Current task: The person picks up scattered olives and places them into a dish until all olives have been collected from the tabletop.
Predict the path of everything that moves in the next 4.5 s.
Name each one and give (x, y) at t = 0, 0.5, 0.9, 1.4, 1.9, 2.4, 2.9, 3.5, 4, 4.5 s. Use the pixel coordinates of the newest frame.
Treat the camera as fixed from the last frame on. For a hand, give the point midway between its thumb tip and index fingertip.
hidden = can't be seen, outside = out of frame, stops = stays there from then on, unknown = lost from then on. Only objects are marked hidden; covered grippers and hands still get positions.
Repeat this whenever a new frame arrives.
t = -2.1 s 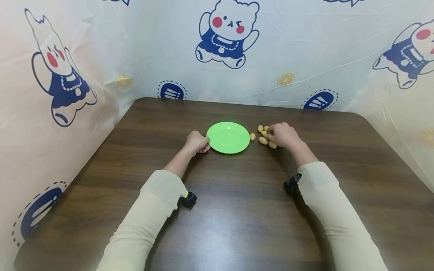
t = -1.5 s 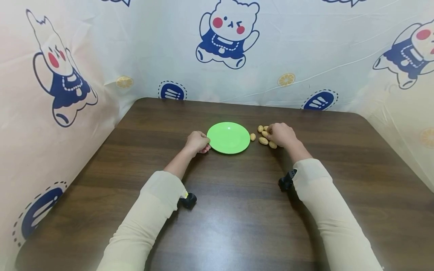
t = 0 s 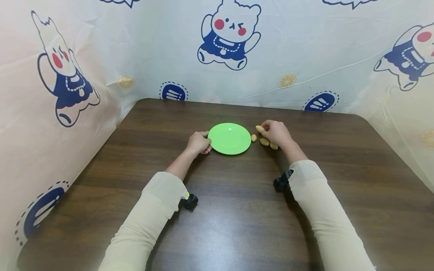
yellow olive: (260, 129) (250, 128) (242, 128) (230, 129) (224, 132) (222, 135) stops
right hand: (256, 129) (245, 128) (236, 128) (224, 129) (218, 132) (216, 135) (217, 134) (223, 133) (234, 132) (245, 133)

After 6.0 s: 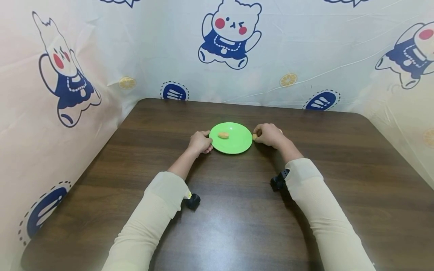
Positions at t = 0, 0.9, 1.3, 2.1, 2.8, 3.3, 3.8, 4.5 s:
yellow olive: (255, 136) (253, 130) (246, 129) (235, 129) (228, 130) stops
right hand: (248, 137) (246, 129) (240, 128) (228, 128) (221, 129) stops

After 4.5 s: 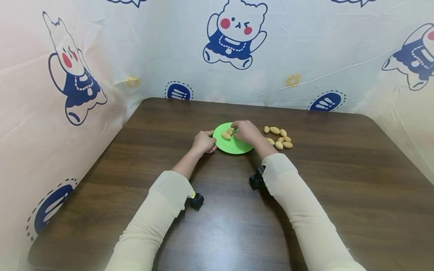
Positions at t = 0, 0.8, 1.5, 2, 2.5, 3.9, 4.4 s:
yellow olive: (275, 130) (275, 130) hidden hidden (273, 130) (273, 128) (267, 125)
right hand: (225, 131) (238, 131) (251, 127) (264, 125) (269, 128) (269, 128) (262, 125)

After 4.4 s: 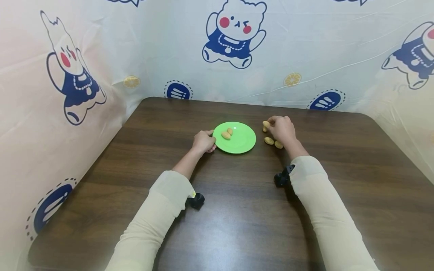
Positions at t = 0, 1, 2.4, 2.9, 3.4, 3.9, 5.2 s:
yellow olive: (267, 124) (247, 125) (238, 130) stops
right hand: (262, 125) (241, 124) (232, 129) (232, 129) (234, 128) (241, 126) (261, 125)

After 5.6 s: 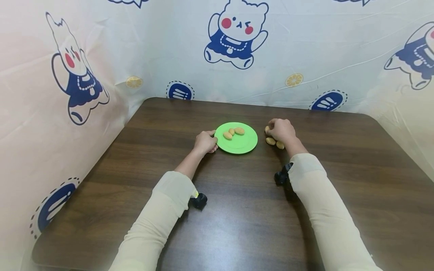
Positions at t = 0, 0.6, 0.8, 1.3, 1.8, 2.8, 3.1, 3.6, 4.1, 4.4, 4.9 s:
yellow olive: (267, 129) (267, 130) (266, 130) (266, 129) (265, 128) (259, 128) (257, 128) (252, 130) (250, 132) (248, 133) (248, 134)
right hand: (262, 127) (260, 128) (260, 129) (260, 128) (259, 127) (253, 128) (249, 128) (246, 130) (243, 131) stops

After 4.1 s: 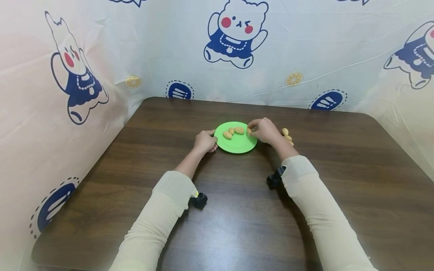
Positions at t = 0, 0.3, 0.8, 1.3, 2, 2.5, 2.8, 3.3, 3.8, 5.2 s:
right hand: (242, 131) (242, 132) (240, 134) (240, 134) (243, 132) (251, 129) (258, 127) (270, 126) (278, 128) (278, 131)

